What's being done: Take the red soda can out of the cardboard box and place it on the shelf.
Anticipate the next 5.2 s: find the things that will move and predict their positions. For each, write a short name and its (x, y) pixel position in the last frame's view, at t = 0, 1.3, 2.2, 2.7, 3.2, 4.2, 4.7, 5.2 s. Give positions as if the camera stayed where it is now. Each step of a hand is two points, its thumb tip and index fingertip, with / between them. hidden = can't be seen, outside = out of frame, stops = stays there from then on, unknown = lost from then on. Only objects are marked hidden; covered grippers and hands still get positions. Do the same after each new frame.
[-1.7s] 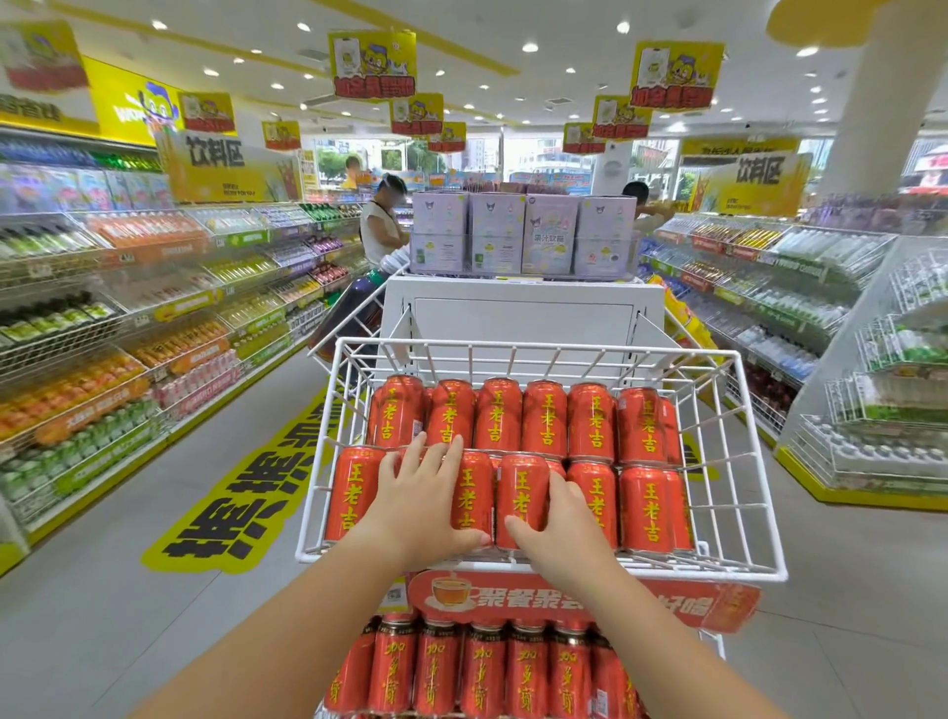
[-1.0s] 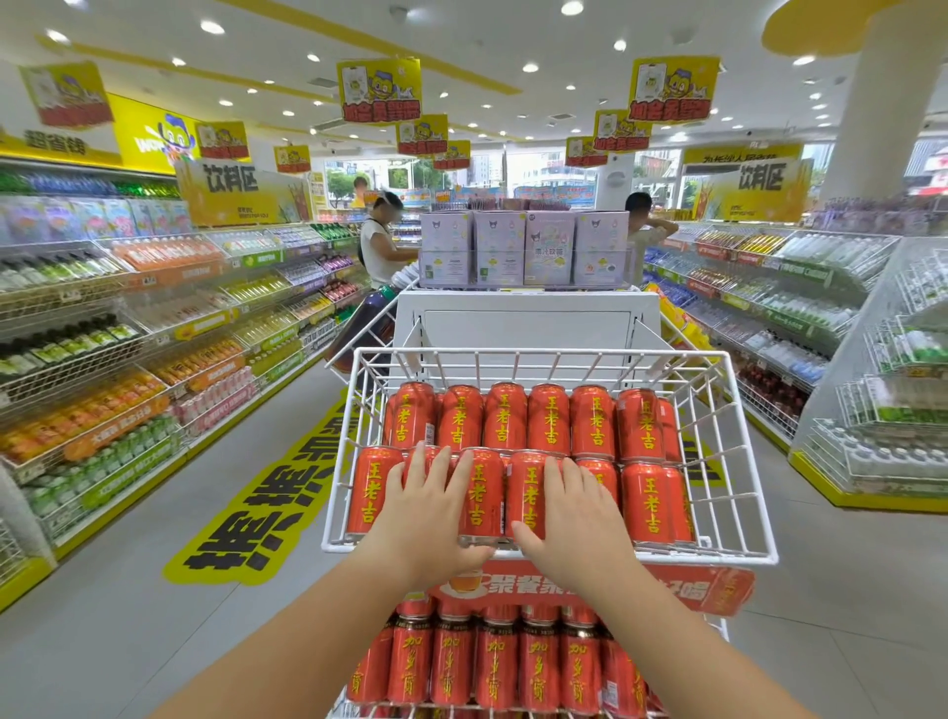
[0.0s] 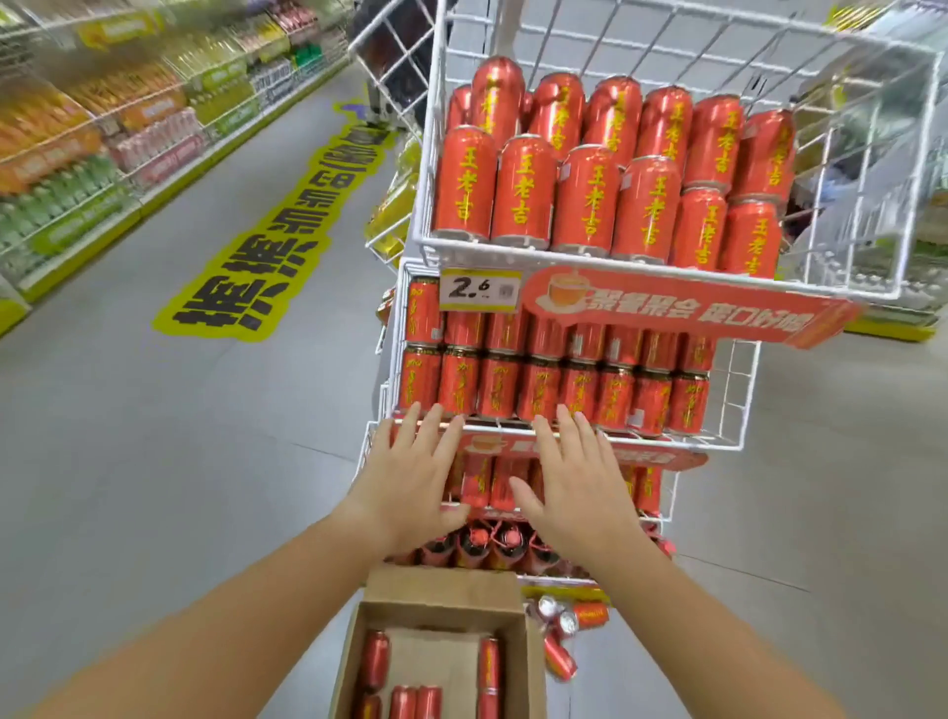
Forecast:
red soda can: (403, 703) (403, 703) (409, 694) (416, 635) (434, 544) (617, 220) (777, 183) (735, 215)
red soda can: (430, 703) (430, 703) (447, 689) (455, 635) (499, 553) (761, 267) (869, 203) (796, 225)
left hand: (473, 507)/(448, 424) outside/(399, 684) outside/(402, 699) (431, 659)/(403, 633) (450, 570)/(425, 544) (652, 280)/(589, 215) (805, 225)/(764, 201) (763, 246)/(714, 168)
right hand: (512, 474)/(540, 418) outside/(444, 691) (437, 699)/(452, 684) (443, 642)/(458, 628) (481, 555)/(497, 546) (723, 263)/(778, 230) (843, 200)/(865, 180) (782, 218)/(793, 208)

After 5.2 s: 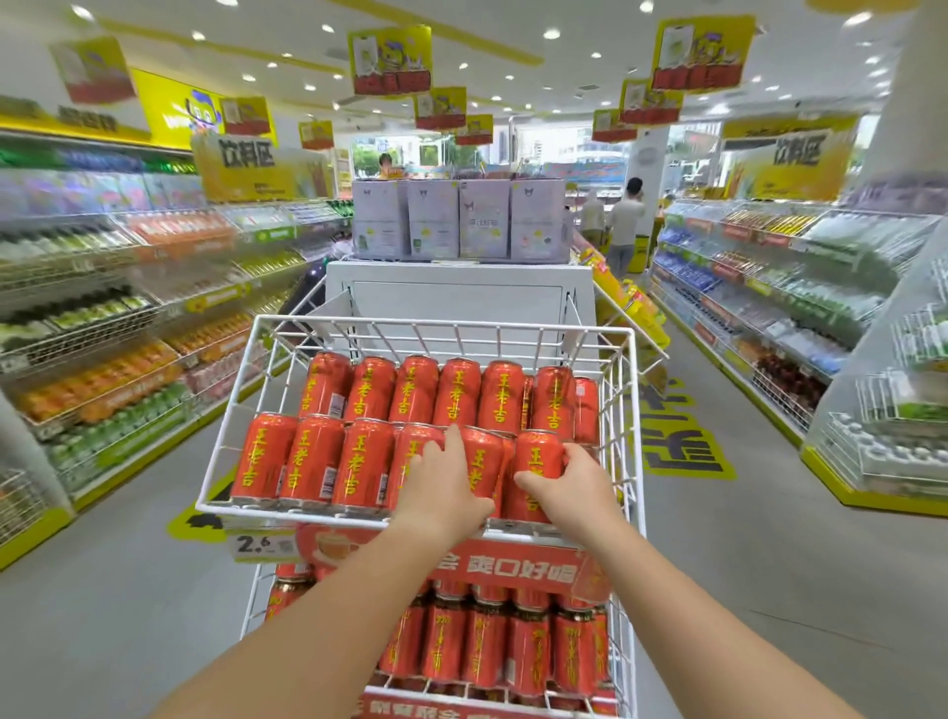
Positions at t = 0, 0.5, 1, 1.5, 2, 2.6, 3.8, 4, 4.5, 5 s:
left hand: (493, 502)/(455, 432) (497, 489)/(472, 411) (502, 487)/(458, 409) (465, 519)/(430, 422) (351, 602)/(352, 476) outside/(220, 647) outside outside outside outside
right hand: (517, 472)/(538, 459) (502, 472)/(538, 442) (504, 468)/(552, 432) (483, 491)/(534, 431) (373, 570)/(437, 492) outside/(341, 710) outside outside outside outside

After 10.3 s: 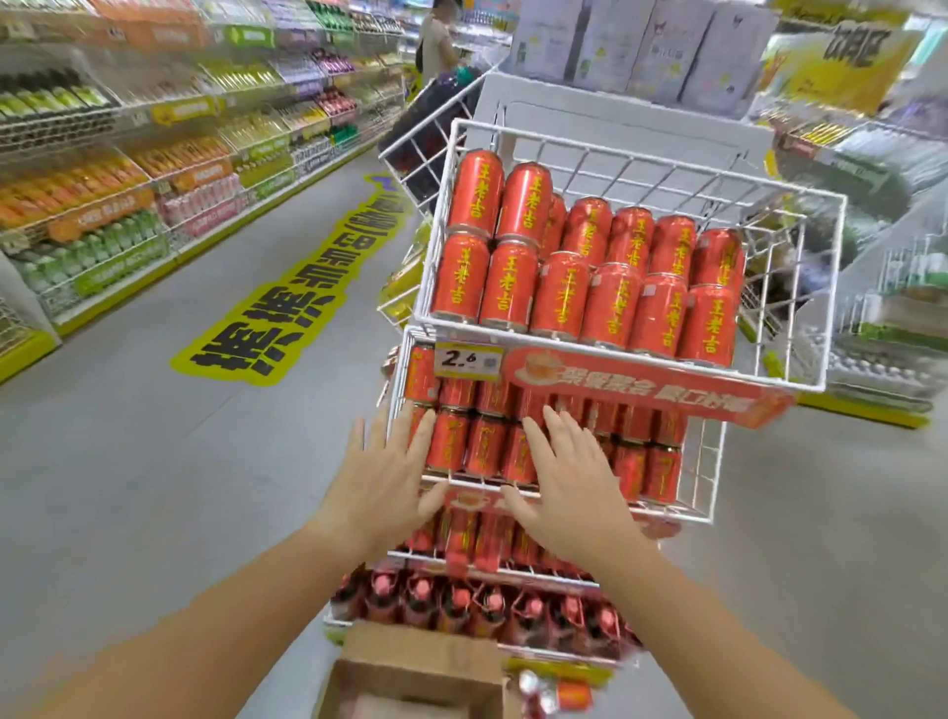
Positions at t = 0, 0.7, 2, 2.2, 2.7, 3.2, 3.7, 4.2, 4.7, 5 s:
red soda can: hidden hidden outside outside outside (411, 674) (438, 541) (517, 366) (624, 236) (616, 188)
red soda can: hidden outside outside outside outside (457, 662) (512, 545) (632, 376) (743, 264) (717, 202)
left hand: (446, 480)/(417, 426) (398, 715)/(384, 671) outside outside outside (420, 674)/(413, 657) (450, 550)/(446, 532) (550, 372)/(538, 353) (655, 229)/(640, 215) (659, 170)/(625, 170)
right hand: (502, 482)/(529, 418) outside/(458, 667) outside outside outside/(444, 710) (448, 651)/(459, 635) (494, 525)/(517, 502) (608, 355)/(639, 345) (737, 228)/(765, 219) (702, 181)/(714, 186)

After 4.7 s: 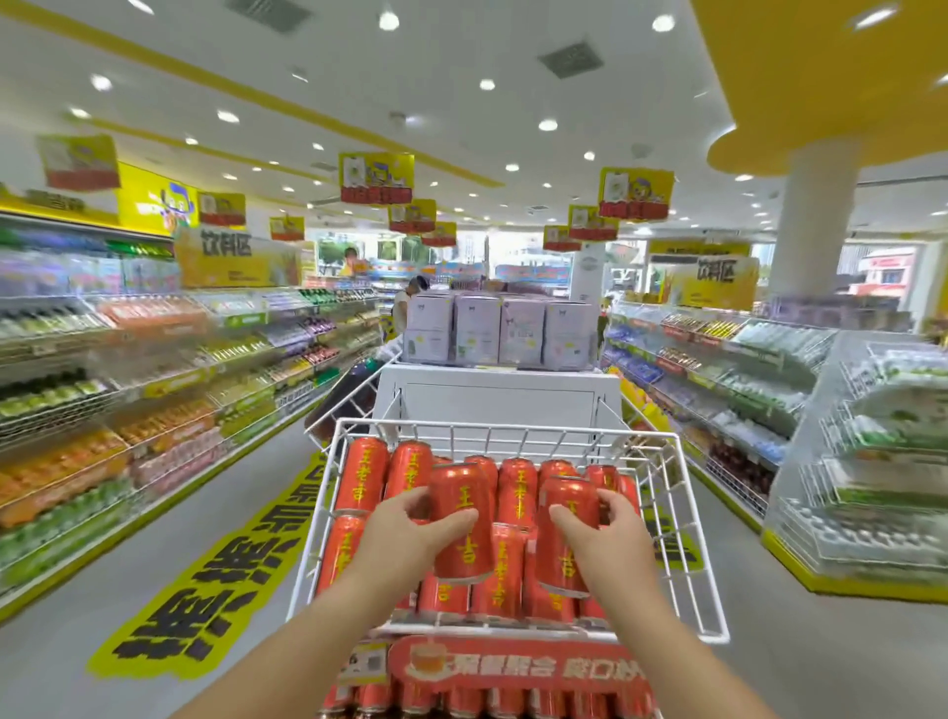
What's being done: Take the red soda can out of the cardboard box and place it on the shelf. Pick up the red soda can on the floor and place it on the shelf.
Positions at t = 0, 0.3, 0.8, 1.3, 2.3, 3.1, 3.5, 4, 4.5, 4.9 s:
red soda can: (461, 522) (464, 468) (447, 475) stops
red soda can: (567, 535) (543, 474) (506, 476) stops
left hand: (475, 519)/(462, 508) (485, 457)/(464, 456) (458, 474)/(441, 456) (467, 465)/(445, 427) (509, 527)/(469, 473) outside/(528, 700) outside outside outside outside
right hand: (554, 502)/(588, 482) (531, 455)/(546, 454) (489, 450)/(512, 448) (482, 458)/(505, 458) (512, 513)/(540, 472) outside/(610, 684) outside outside outside outside

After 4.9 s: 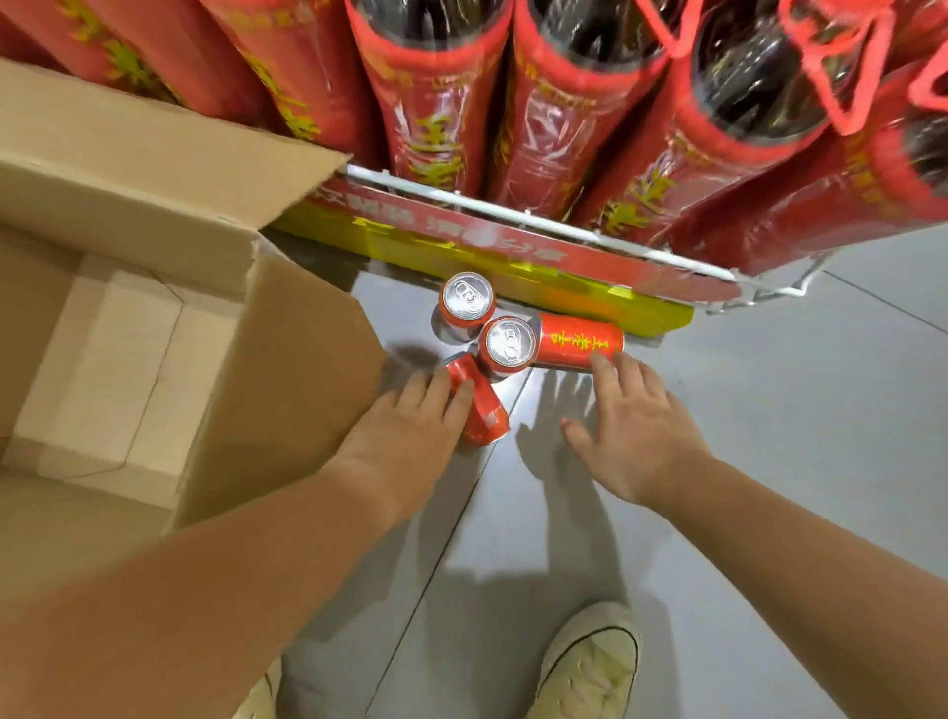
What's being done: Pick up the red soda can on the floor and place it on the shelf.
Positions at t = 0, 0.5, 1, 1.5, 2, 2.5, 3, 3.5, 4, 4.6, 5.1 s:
red soda can: (477, 400) (476, 421) (457, 439) (460, 436) (727, 516) hidden hidden hidden hidden hidden hidden
red soda can: (578, 342) (564, 347) (561, 384) (570, 422) outside hidden hidden hidden hidden hidden hidden
left hand: (427, 450)/(464, 368) (446, 414)/(469, 379) (485, 456)/(463, 439) (492, 442)/(463, 433) (807, 529)/(689, 501) unknown
right hand: (563, 413)/(598, 347) (594, 370)/(583, 329) (559, 373)/(540, 368) (538, 406)/(569, 395) (812, 399)/(860, 365) unknown

